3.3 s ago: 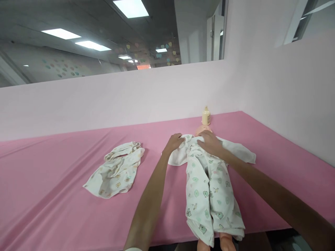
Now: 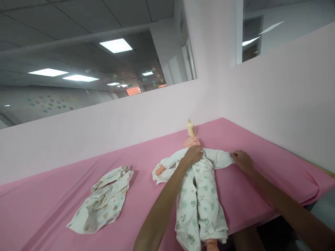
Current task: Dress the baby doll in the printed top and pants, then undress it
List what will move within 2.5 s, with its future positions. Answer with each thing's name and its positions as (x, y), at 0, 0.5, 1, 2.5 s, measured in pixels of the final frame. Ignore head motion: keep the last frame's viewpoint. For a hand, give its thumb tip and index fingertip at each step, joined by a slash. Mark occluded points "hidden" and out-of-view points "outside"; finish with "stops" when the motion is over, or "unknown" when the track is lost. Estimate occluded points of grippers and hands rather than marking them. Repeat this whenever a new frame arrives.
white top with green print: (212, 158) (214, 158) (226, 157) (229, 160)
left hand: (202, 152)/(202, 155) (201, 152)/(203, 152) (199, 151)/(201, 151) (219, 153)/(218, 149)
right hand: (232, 153)/(233, 159) (232, 152)/(235, 156) (261, 144)/(258, 144) (234, 153)/(233, 154)

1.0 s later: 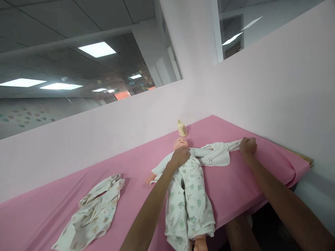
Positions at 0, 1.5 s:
left hand: (188, 152)/(190, 151) (208, 152)/(207, 147)
right hand: (245, 138)/(243, 138) (222, 149)/(221, 150)

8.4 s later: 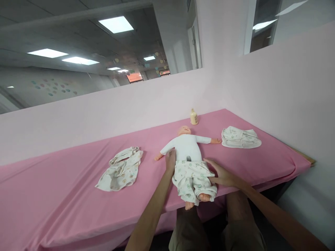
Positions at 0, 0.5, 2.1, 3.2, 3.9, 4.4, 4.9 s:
white pants with green print: (194, 180) (196, 183) (196, 195) (209, 232) (206, 218) (223, 224) (221, 194)
left hand: (175, 151)/(175, 151) (187, 186)/(182, 168) (184, 204)/(183, 184) outside/(185, 231) (158, 200)/(165, 198) (210, 161)/(211, 145) (225, 215)/(209, 175)
right hand: (208, 180)/(203, 160) (211, 210)/(203, 168) (202, 193)/(200, 177) (235, 237)/(215, 209) (244, 185)/(232, 170) (206, 178)/(204, 152) (222, 144)/(215, 133)

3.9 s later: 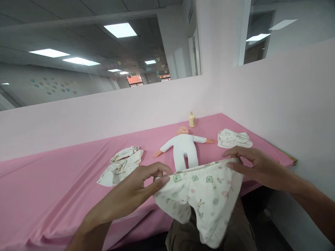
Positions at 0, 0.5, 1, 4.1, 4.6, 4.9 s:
white pants with green print: (202, 195) (214, 195) (212, 178) (230, 140) stops
white top with yellow print: (119, 170) (119, 170) (119, 170) (124, 169) (121, 165) (146, 165)
left hand: (165, 178)/(169, 179) (205, 147)/(207, 138) (216, 194)/(204, 167) (127, 168)/(121, 166) (123, 158)/(123, 159) (160, 166)/(163, 162)
right hand: (231, 168)/(223, 159) (202, 160)/(201, 143) (214, 135)/(210, 128) unknown

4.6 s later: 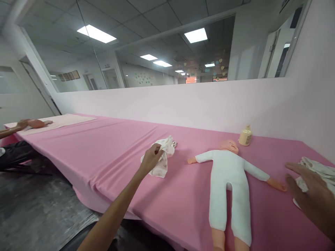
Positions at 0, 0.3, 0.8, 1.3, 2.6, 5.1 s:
white top with yellow print: (158, 160) (182, 184) (204, 201) (220, 211) outside (180, 178)
left hand: (162, 151)/(161, 152) (196, 189)/(201, 185) (211, 219)/(206, 193) (196, 183)/(199, 182) (150, 182)/(147, 179) (218, 172)/(218, 166)
right hand: (287, 176)/(283, 167) (226, 182)/(223, 174) (249, 181)/(247, 186) (299, 213)/(304, 229) (265, 242)/(250, 239) unknown

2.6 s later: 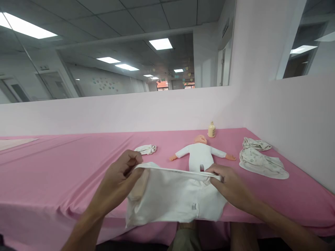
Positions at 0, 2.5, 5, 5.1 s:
white top with yellow print: (175, 195) (164, 174) (183, 165) (183, 164)
left hand: (143, 165)/(141, 166) (194, 161)/(194, 157) (177, 156)/(178, 153) (177, 156)/(178, 153)

